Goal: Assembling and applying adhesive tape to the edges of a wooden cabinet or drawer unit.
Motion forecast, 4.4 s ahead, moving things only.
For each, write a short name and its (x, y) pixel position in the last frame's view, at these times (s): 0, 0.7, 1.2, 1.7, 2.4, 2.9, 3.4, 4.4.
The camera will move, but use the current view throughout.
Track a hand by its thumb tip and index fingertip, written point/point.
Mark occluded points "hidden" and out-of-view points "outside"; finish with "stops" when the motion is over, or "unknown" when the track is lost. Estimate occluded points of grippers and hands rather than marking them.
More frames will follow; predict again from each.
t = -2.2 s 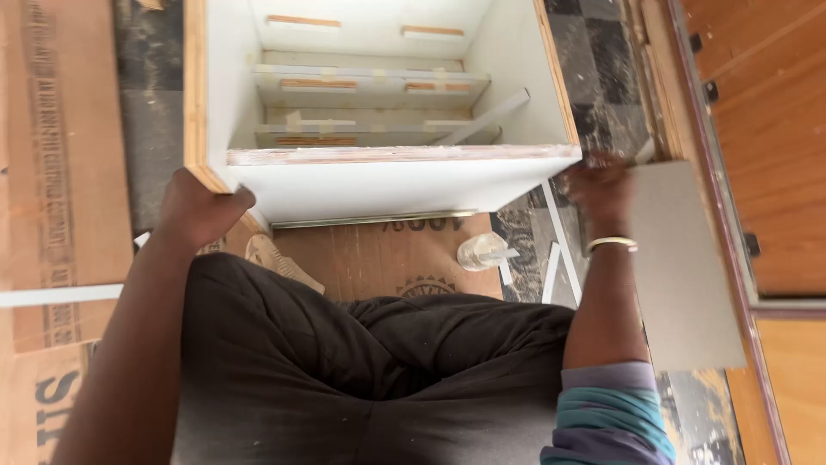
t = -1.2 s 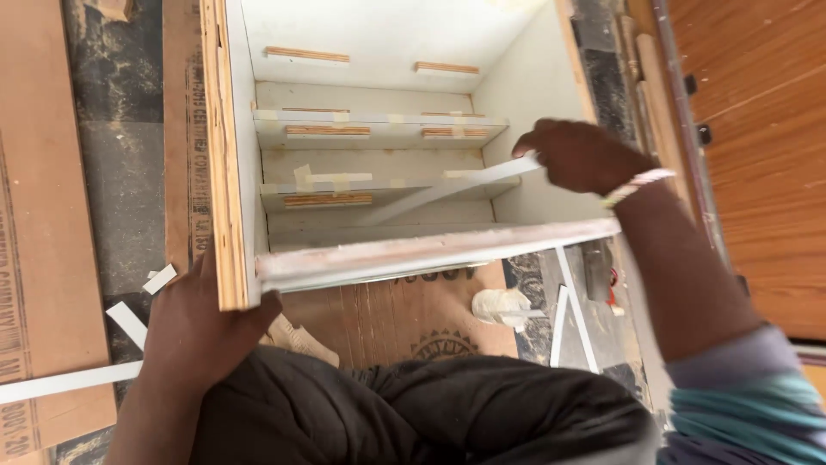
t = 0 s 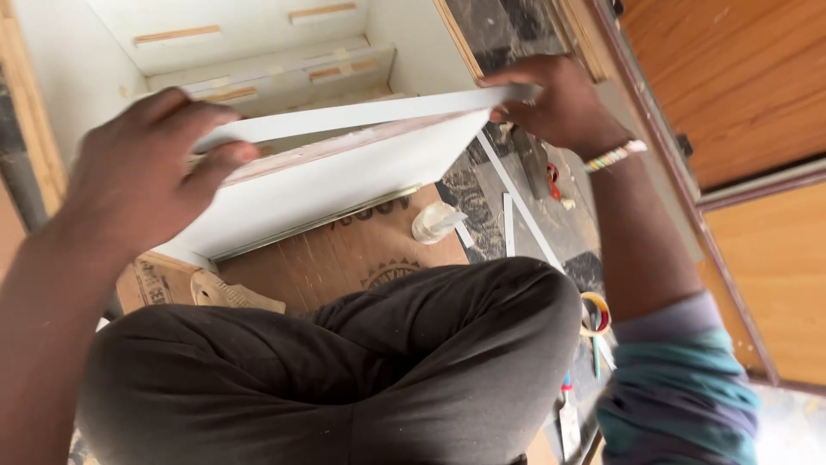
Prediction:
white edge banding strip: (368, 114) (343, 129) (337, 123) (336, 139) (321, 144) (322, 145) (315, 145) (313, 147)
left hand: (244, 155)/(232, 141) (185, 179)/(188, 143) (164, 174)/(172, 164) (163, 193)/(182, 184) (202, 189)/(191, 181) (214, 210)/(199, 174) (208, 201)/(197, 170) (201, 205)/(193, 176)
right hand: (490, 116)/(482, 86) (482, 119)/(479, 90) (498, 80)/(501, 76) (472, 97)/(478, 73) (465, 104)/(458, 79) stops

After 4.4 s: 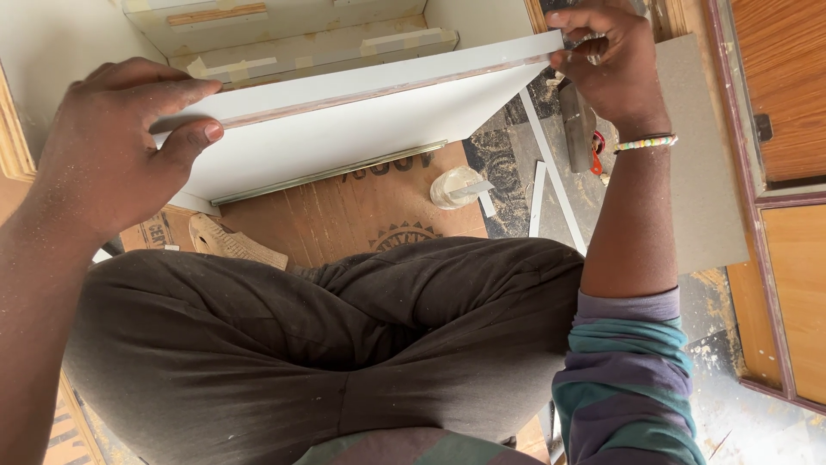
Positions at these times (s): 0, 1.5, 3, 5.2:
left hand: (217, 131)/(209, 91) (217, 127)/(214, 91) (149, 44)/(166, 56) unknown

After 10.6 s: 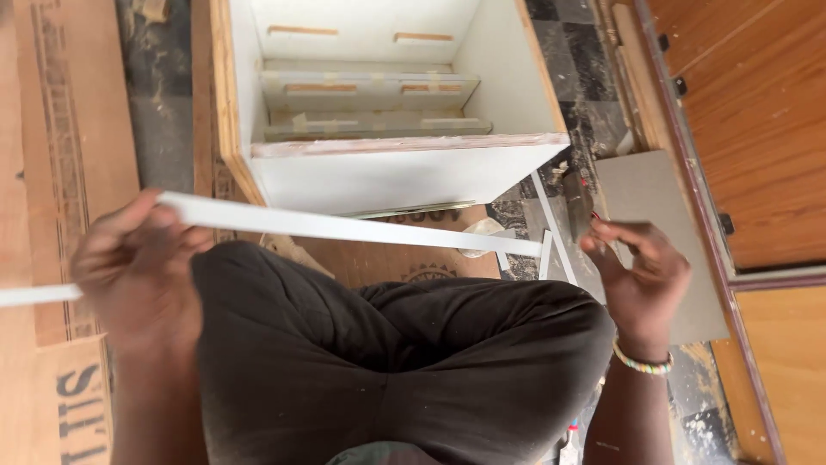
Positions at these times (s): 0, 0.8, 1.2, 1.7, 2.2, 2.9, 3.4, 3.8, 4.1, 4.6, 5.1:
white edge banding strip: (351, 229) (555, 140) (614, 168) (601, 270) (596, 264) (694, 124) (603, 122) (577, 146) (527, 222) stops
white edge banding strip: hidden hidden (341, 167) (389, 192) (393, 190) (418, 54) (388, 141) (376, 143) (431, 118) (402, 193) (400, 209)
left hand: (165, 221)/(153, 208) (240, 94)/(224, 59) (351, 123)/(354, 113) (354, 199)/(355, 191) (360, 183)/(360, 188) (401, 64)/(395, 62) (402, 71)/(403, 75) (386, 95)/(390, 85) (402, 130)/(409, 129) (381, 198)/(383, 187) (387, 235)/(380, 200)
right hand: (579, 242)/(593, 225) (558, 228)/(567, 209) (594, 180)/(603, 172) (631, 240)/(645, 254) (644, 241)/(642, 255) (615, 193)/(631, 176) (566, 209)/(586, 186) (571, 217)/(588, 200) (550, 222)/(593, 199) (593, 151)/(601, 133) (584, 163)/(590, 153)

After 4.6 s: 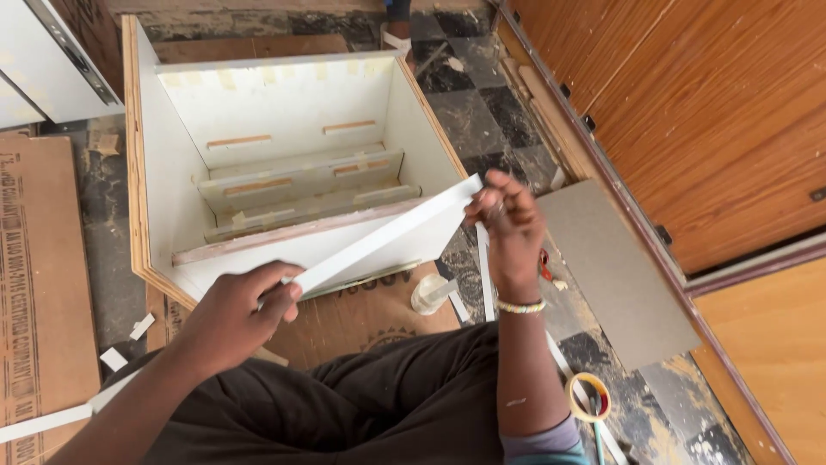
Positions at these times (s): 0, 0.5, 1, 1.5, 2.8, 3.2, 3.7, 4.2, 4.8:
white edge banding strip: (310, 278) (321, 291) (321, 295) (309, 275) (372, 249) (343, 243) (349, 223) (342, 224) (445, 182)
left hand: (299, 285)/(306, 273) (315, 318)/(308, 286) (295, 331)/(291, 301) (287, 312)/(275, 288) (285, 288)/(286, 258) (230, 276)/(221, 245) (215, 277)/(213, 245) (199, 260)/(174, 234) (385, 292)/(354, 238)
right hand: (486, 196)/(488, 180) (493, 206)/(495, 196) (518, 201)/(513, 188) (556, 212)/(561, 208) (442, 257)/(439, 225) (435, 242)/(435, 215) (433, 207)/(430, 192) (440, 221)/(438, 202) (423, 202)/(414, 209)

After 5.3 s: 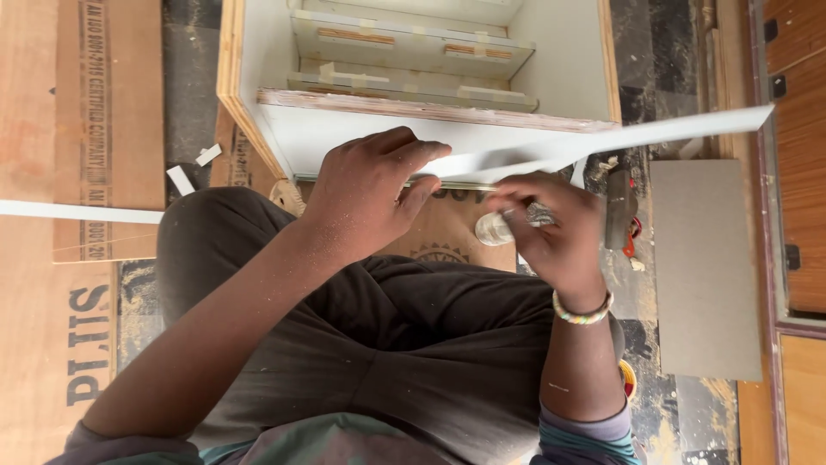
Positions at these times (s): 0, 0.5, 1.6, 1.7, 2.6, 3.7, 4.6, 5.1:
white edge banding strip: (587, 143) (497, 193) (482, 104) (472, 105) (441, 111) (458, 114) (462, 119) (451, 124)
left hand: (435, 182)/(440, 150) (340, 183)/(341, 154) (291, 100)/(280, 101) (291, 106)/(283, 104) (276, 101)/(286, 100) (299, 105)/(297, 109) (277, 100)/(291, 105) (290, 115)/(289, 111)
right hand: (494, 200)/(499, 185) (470, 204)/(471, 163) (402, 124)/(390, 90) (400, 126)/(386, 91) (400, 134)/(391, 102) (569, 150)/(573, 125) (593, 155)/(595, 134) (590, 158)/(590, 139)

